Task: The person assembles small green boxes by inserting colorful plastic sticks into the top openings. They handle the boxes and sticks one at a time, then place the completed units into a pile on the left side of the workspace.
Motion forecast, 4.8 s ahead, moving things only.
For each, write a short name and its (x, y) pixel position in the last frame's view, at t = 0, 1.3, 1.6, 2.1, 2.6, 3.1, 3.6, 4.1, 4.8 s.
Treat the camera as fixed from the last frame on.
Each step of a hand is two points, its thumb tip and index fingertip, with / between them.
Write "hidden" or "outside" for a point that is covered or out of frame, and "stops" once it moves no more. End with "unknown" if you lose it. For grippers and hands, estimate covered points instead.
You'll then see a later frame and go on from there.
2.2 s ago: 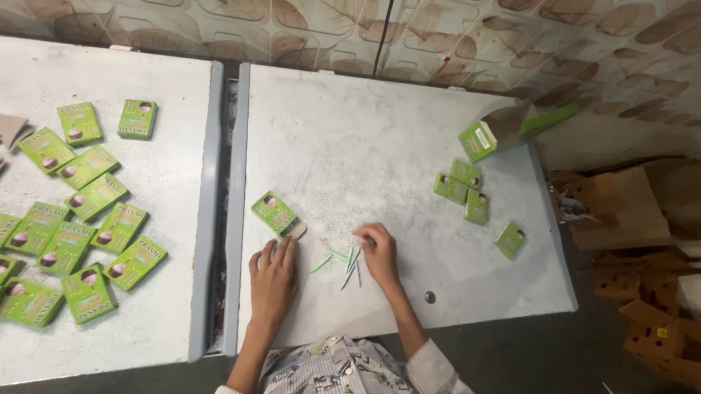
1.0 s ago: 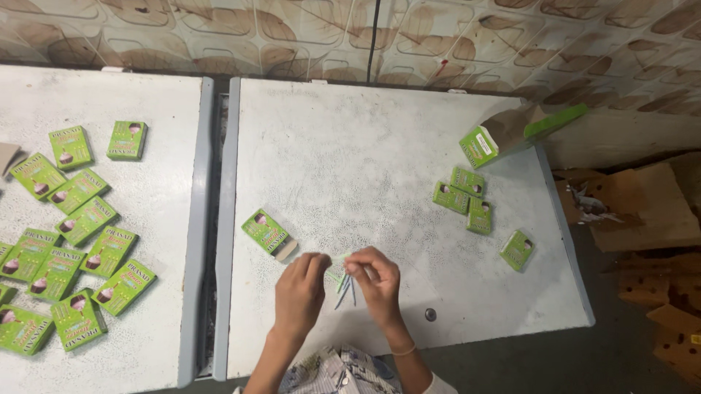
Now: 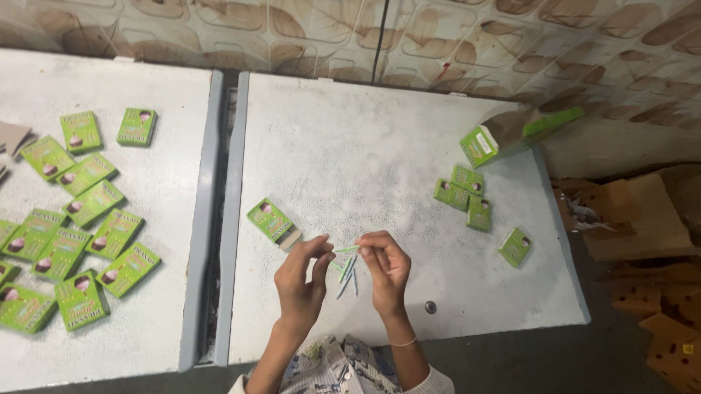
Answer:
thin green stick: (346, 248) (339, 260) (325, 254) (298, 231) hidden hidden hidden hidden hidden
thin green stick: (337, 264) (337, 264) (337, 264) (338, 264) (338, 265) (339, 265) (342, 263) (302, 244) hidden
left hand: (329, 254)/(325, 240) (327, 263)/(323, 259) (308, 260)/(299, 245) (277, 244)/(251, 219) (277, 244)/(259, 220) (320, 269)/(326, 253) (331, 265)/(329, 260) (272, 259)/(271, 246) (277, 277)/(283, 246)
right hand: (362, 249)/(359, 247) (352, 258)/(352, 257) (336, 257)/(338, 253) (302, 238)/(305, 234) (324, 244)/(316, 236) (352, 265)/(347, 252) (353, 261)/(352, 265) (313, 248)/(316, 248) (299, 237)/(297, 227)

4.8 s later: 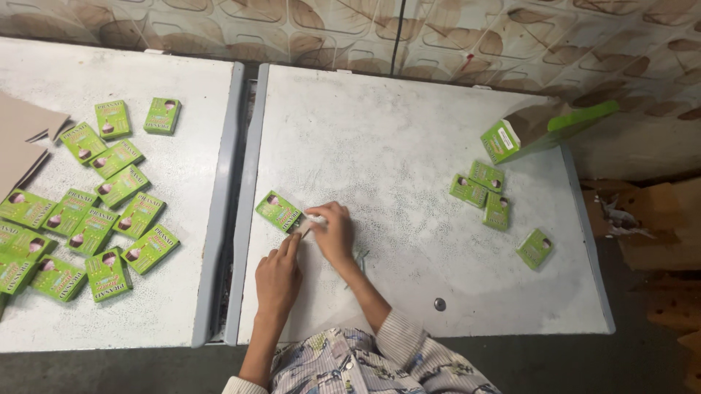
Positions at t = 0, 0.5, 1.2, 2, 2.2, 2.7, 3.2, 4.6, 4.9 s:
thin blue stick: hidden (359, 262) (361, 261) (355, 250) (353, 247) (367, 246) (364, 245) (301, 222) hidden
left hand: (289, 262)/(296, 233) (319, 272)/(335, 253) (358, 263)/(357, 249) (341, 255)/(340, 248) (338, 252)/(341, 243) (352, 252)/(353, 244) (350, 251)/(351, 243) (296, 254)/(282, 221) (295, 255)/(282, 221)
right hand: (312, 225)/(311, 215) (373, 263)/(368, 251) (366, 258)/(366, 253) (363, 254)/(366, 251) (365, 251)/(369, 249) (377, 247)/(381, 242) (377, 243)/(378, 247) (305, 226)/(306, 223) (303, 225)/(302, 223)

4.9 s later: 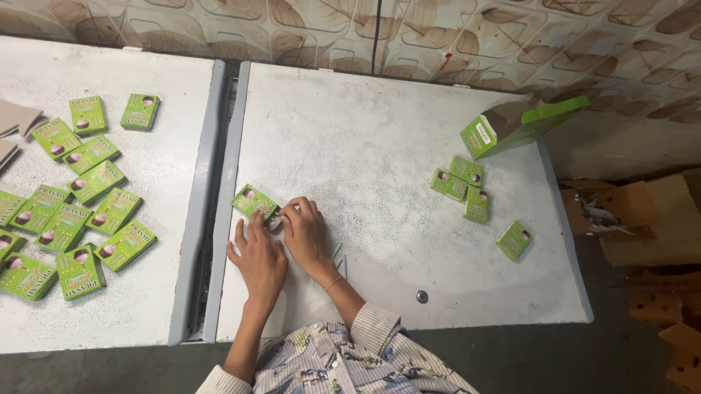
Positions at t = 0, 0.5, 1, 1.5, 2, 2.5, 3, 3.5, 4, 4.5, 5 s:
thin green stick: (336, 252) (336, 252) (336, 252) (330, 239) (322, 232) (323, 222) (317, 223) (283, 213) hidden hidden hidden
left hand: (275, 247)/(260, 213) (275, 245)/(260, 212) (324, 259)/(325, 242) (331, 250)/(322, 238) (310, 236)/(311, 230) (302, 233)/(303, 227) (299, 232)/(300, 224) (263, 234)/(241, 210) (268, 235)/(245, 210) (270, 238)/(258, 210) (333, 274)/(330, 260)
right hand: (282, 217)/(281, 215) (299, 216)/(292, 212) (349, 249)/(343, 243) (332, 240)/(328, 235) (325, 236)/(323, 231) (331, 226)/(334, 224) (328, 226)/(329, 223) (294, 220)/(296, 216) (280, 219)/(282, 215) (300, 220)/(289, 215) (349, 261)/(341, 253)

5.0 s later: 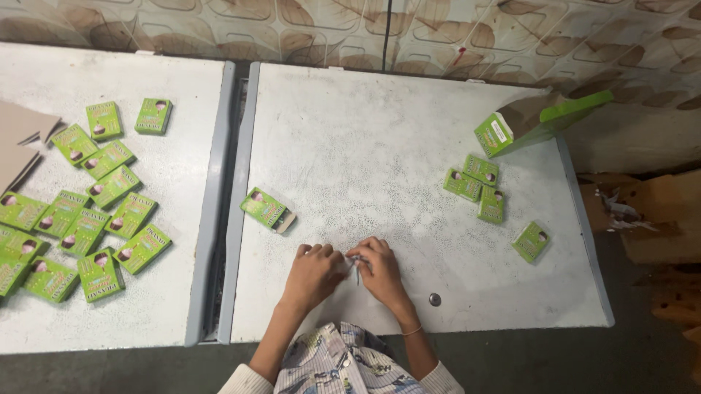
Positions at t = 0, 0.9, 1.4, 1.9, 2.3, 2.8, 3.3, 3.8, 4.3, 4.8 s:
thin blue stick: (353, 260) (337, 247) (332, 242) (329, 243) (320, 241) (297, 218) hidden hidden hidden hidden
thin blue stick: (357, 275) (357, 275) (357, 275) (357, 275) (357, 275) (357, 275) (357, 275) (357, 275) (359, 265) (339, 246)
left hand: (341, 277)/(338, 263) (325, 253)/(331, 243) (322, 245)/(322, 242) (317, 244)/(318, 240) (309, 242)/(309, 237) (279, 244)/(260, 218) (276, 243)/(258, 218) (302, 248)/(295, 222) (351, 286)/(347, 265) (331, 252)/(332, 245)
right hand: (357, 263)/(349, 255) (347, 248)/(349, 248) (347, 242)/(345, 238) (344, 238)/(343, 241) (334, 237)/(337, 240) (302, 214)/(305, 211) (282, 220)/(282, 217) (348, 254)/(356, 249) (366, 258)/(354, 251) (344, 246)/(342, 239)

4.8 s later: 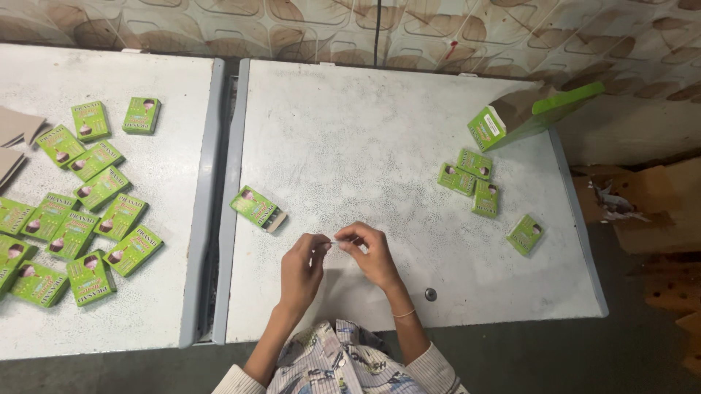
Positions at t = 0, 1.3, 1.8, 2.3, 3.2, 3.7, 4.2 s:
small green box: (256, 208) (265, 206) (297, 214) (311, 221) (317, 221) (316, 232) (168, 231)
small green box: (133, 251) (133, 251) (133, 251) (133, 251) (133, 251) (133, 251) (113, 258)
small green box: (91, 277) (91, 277) (91, 277) (91, 277) (91, 277) (91, 277) (71, 285)
small green box: (38, 283) (38, 283) (38, 283) (38, 283) (38, 283) (38, 283) (20, 297)
left hand: (325, 248)/(327, 242) (254, 213)/(273, 180) (309, 229)/(296, 187) (324, 236)/(312, 195) (320, 240)/(325, 198) (315, 246)/(319, 202) (193, 242)/(187, 218)
right hand: (339, 243)/(337, 236) (285, 208)/(286, 204) (318, 199)/(321, 191) (326, 211)/(331, 193) (332, 218)/(337, 209) (336, 234)/(330, 217) (461, 214)/(473, 211)

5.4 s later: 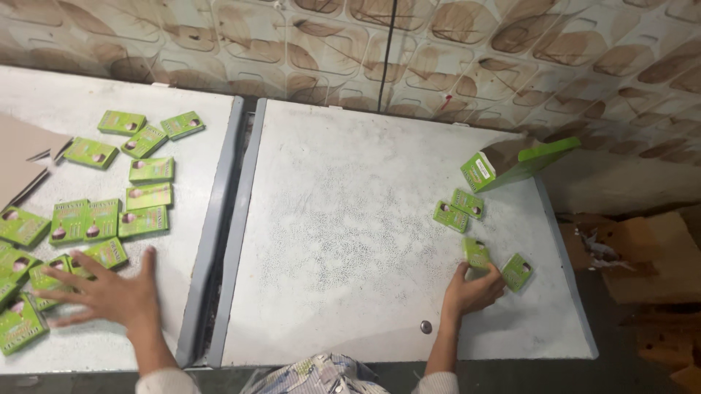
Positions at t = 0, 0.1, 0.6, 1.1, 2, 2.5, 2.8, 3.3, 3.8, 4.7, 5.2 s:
small green box: (475, 253) (463, 258) (339, 257) (324, 256) (311, 274) (301, 272) (297, 252) (292, 244) (310, 241) (177, 283) (334, 269)
bunch of pink and green sticks: hidden hidden hidden hidden hidden hidden hidden (325, 251) (333, 250) (351, 271) (351, 271)
left hand: (153, 248)/(78, 250) (174, 254)/(110, 251) (338, 282)/(336, 244) (319, 279)/(329, 244) (308, 292)/(328, 260) (311, 297)/(318, 259) (314, 270)/(306, 227) (322, 261)/(313, 235) (322, 267)/(318, 236) (154, 288)/(166, 262) (351, 307)/(357, 275)
right hand: (464, 261)/(487, 265) (454, 263)/(481, 265) (330, 275)/(348, 247) (341, 268)/(341, 247) (336, 281)/(337, 269) (339, 279)/(336, 267) (333, 266)/(327, 254) (331, 233)/(315, 233) (322, 241)/(311, 236) (449, 267)/(441, 251) (341, 276)/(325, 268)

